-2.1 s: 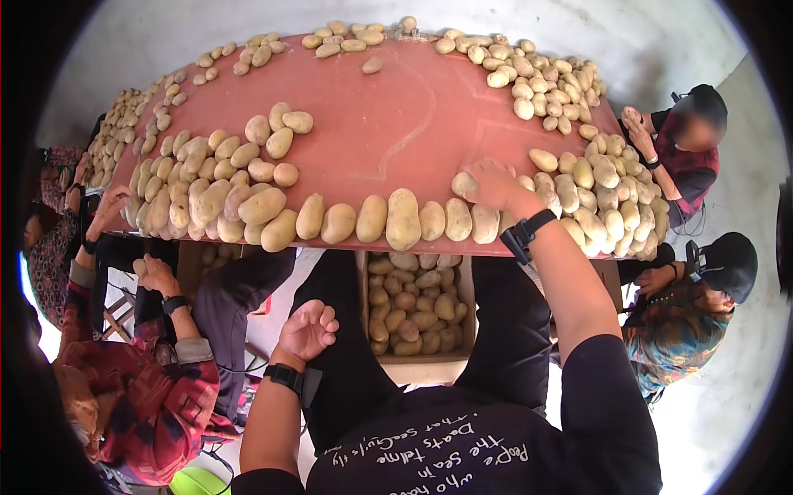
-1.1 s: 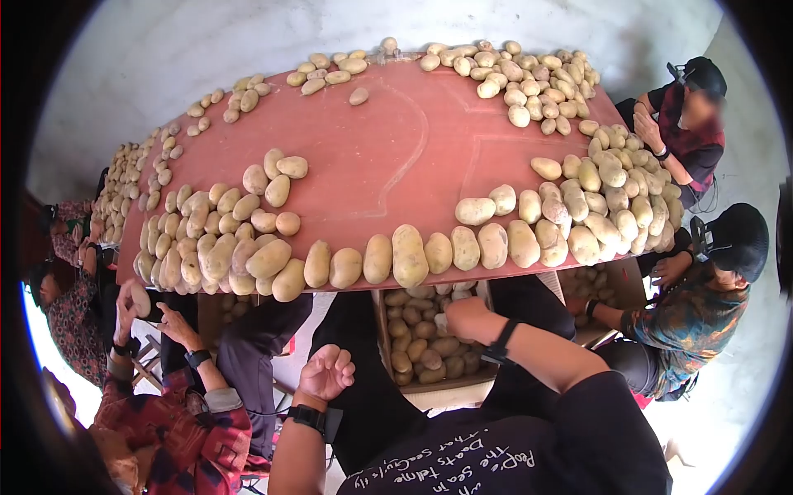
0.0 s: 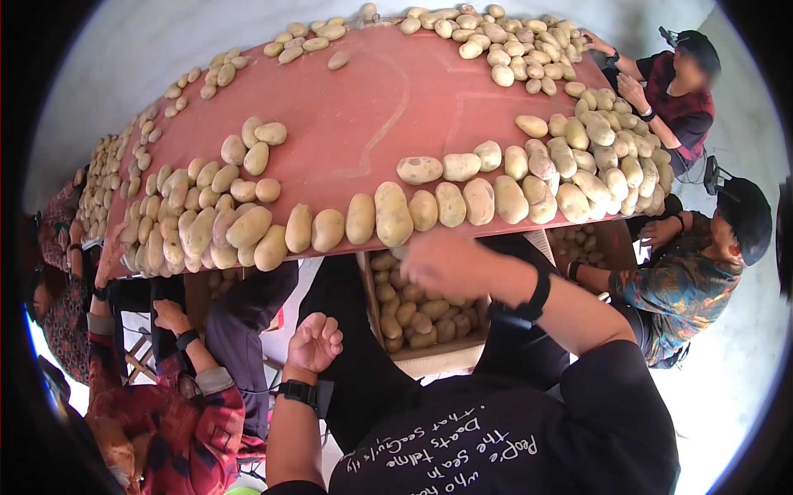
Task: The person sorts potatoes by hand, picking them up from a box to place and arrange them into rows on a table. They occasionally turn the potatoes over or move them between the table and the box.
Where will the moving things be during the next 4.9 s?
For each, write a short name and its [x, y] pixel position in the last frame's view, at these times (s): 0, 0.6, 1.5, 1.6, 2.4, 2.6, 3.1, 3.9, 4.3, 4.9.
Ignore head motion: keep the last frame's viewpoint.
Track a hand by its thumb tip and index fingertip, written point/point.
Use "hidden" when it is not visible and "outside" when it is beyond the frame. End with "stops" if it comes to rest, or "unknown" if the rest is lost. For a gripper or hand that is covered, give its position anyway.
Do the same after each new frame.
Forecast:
tapered beige potato: hidden hidden [370, 188] [360, 158] [380, 177] stops
small yellow oval potato: [423, 209] [423, 209] [423, 209] [423, 209] [421, 212] [421, 213] [420, 216] [407, 262] [405, 278] [505, 127]
right hand: [420, 276]/[418, 273] [436, 233]/[437, 229] [360, 204]/[366, 191] [356, 170]/[362, 154] [391, 247]/[383, 204] [391, 250]/[384, 209] [425, 233]/[423, 207] [417, 284]/[407, 242] [413, 303]/[399, 262] [507, 135]/[509, 118]

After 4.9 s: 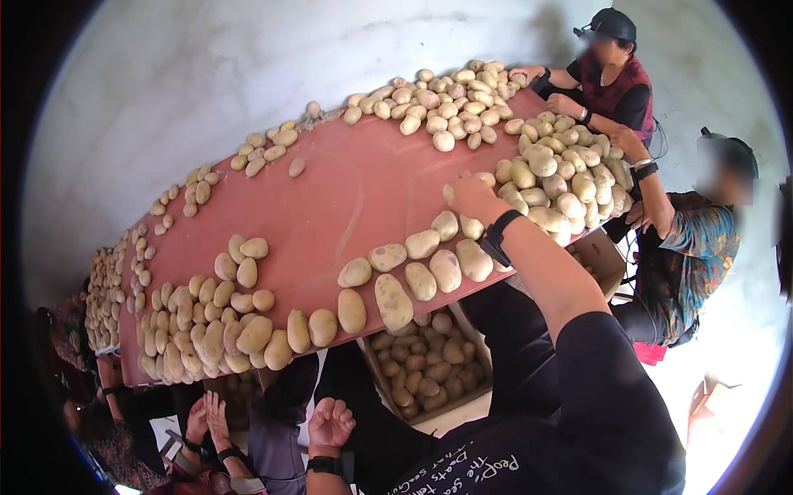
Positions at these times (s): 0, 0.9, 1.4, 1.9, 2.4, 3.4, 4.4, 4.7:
large long yellow potato: [393, 302] [393, 302] [393, 302] [393, 302] [380, 300] [376, 306] stops
long greenish-yellow potato: hidden hidden hidden hidden [431, 306] [398, 291] stops
tan egg-shaped potato: hidden hidden hidden hidden hidden hidden [398, 382] [313, 299]
left hand: [317, 412]/[324, 416] [317, 414]/[326, 418] [316, 413]/[324, 418] [398, 339]/[392, 314] [393, 321]/[387, 293] [387, 338]/[366, 292] [301, 419]/[328, 409] [306, 419]/[332, 409]
right hand: [455, 202]/[454, 185] [436, 380]/[432, 374] [384, 328]/[383, 322] [415, 352]/[413, 342] [435, 318]/[444, 294] [416, 344]/[405, 329] [407, 385]/[394, 380] [319, 312]/[309, 294]

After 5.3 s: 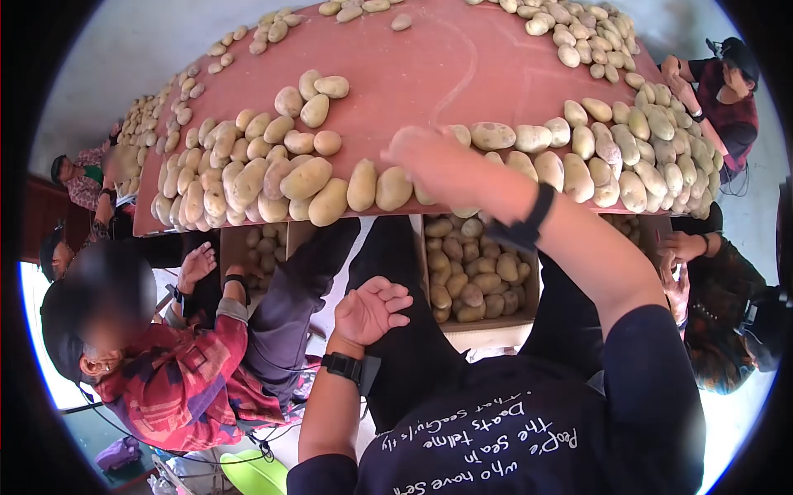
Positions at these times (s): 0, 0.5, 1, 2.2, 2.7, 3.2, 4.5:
orange-tan oval potato: hidden hidden hidden hidden [373, 191] [336, 160] [344, 156]
left hand: [349, 290]/[385, 284] [342, 290]/[384, 281] [341, 291]/[382, 283] [335, 282]/[376, 277] [334, 286]/[373, 281] [332, 285]/[371, 281] [339, 283]/[378, 280]
right hand: [412, 173]/[390, 158] [466, 301]/[461, 293] [376, 163]/[366, 139] [450, 294]/[445, 285] [373, 209]/[356, 173] [332, 161]/[331, 156] [464, 304]/[444, 272]

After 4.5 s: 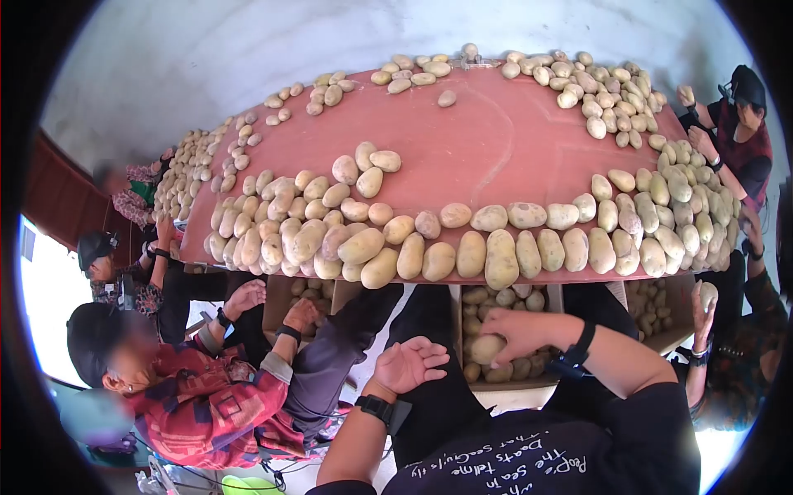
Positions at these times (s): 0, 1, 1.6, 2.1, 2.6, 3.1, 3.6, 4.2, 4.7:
round beige potato: [487, 349] [403, 202] stops
golden oval potato: hidden hidden hidden [480, 350] [454, 195] [462, 195] stops
oblong yellow potato: hidden hidden hidden hidden hidden hidden hidden [485, 352] [494, 187]
right hand: [497, 365]/[482, 338] [409, 196]/[407, 183] [492, 360]/[497, 358] [487, 363]/[483, 344] [455, 195]/[450, 187] [480, 353]/[481, 351] [477, 346]/[472, 336] [492, 367]/[489, 343] [500, 202]/[500, 179]

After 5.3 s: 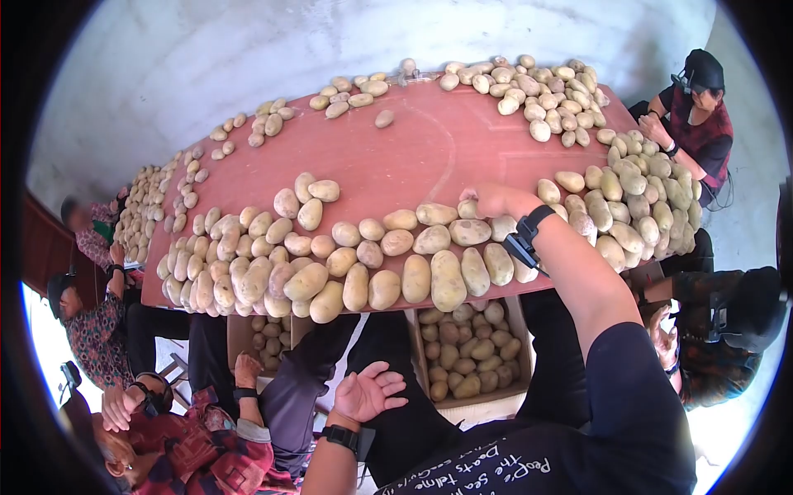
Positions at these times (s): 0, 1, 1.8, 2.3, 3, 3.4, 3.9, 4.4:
pair of beige potatoes: hidden hidden hidden hidden [445, 351] [437, 392] [350, 369] [354, 372]
left hand: [348, 372]/[384, 365] [348, 373]/[382, 362] [349, 372]/[383, 362] [347, 373]/[381, 363] [371, 360]/[400, 342] [430, 377]/[461, 368] [324, 358]/[356, 335] [325, 359]/[363, 335]
right hand: [483, 208]/[464, 201] [478, 356]/[473, 348] [501, 196]/[508, 187] [457, 348]/[456, 343] [453, 363]/[447, 339] [515, 362]/[502, 342] [505, 346]/[492, 338] [502, 347]/[490, 340]

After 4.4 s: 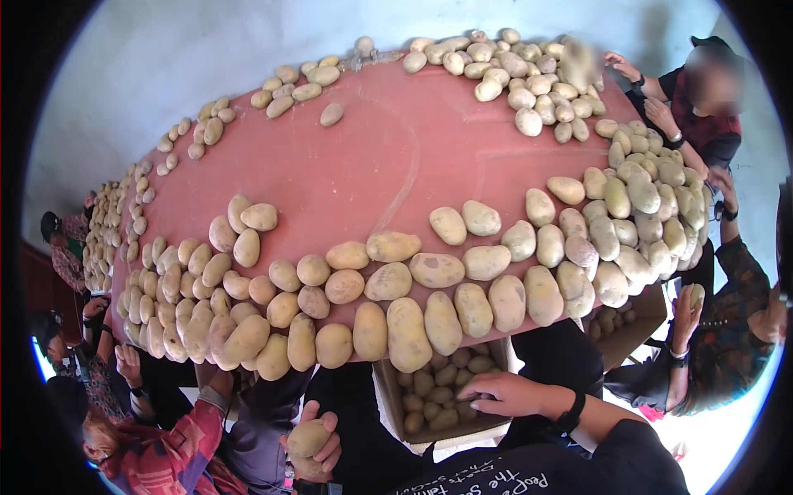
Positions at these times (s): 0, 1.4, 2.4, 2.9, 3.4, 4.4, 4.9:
pair of beige potatoes: [307, 445] [542, 461] [520, 197] [523, 196] [513, 196] stops
left hand: [275, 433]/[313, 404] outside/[479, 464] [296, 449]/[326, 426] [294, 444]/[328, 423] [294, 452]/[333, 420] [309, 463]/[339, 430] [297, 452]/[333, 422]
right hand: [477, 408]/[463, 397] [588, 466]/[542, 419] [512, 214]/[502, 186] [520, 163]/[520, 163] [521, 186]/[518, 171] [462, 437]/[446, 430] [449, 401]/[443, 383]

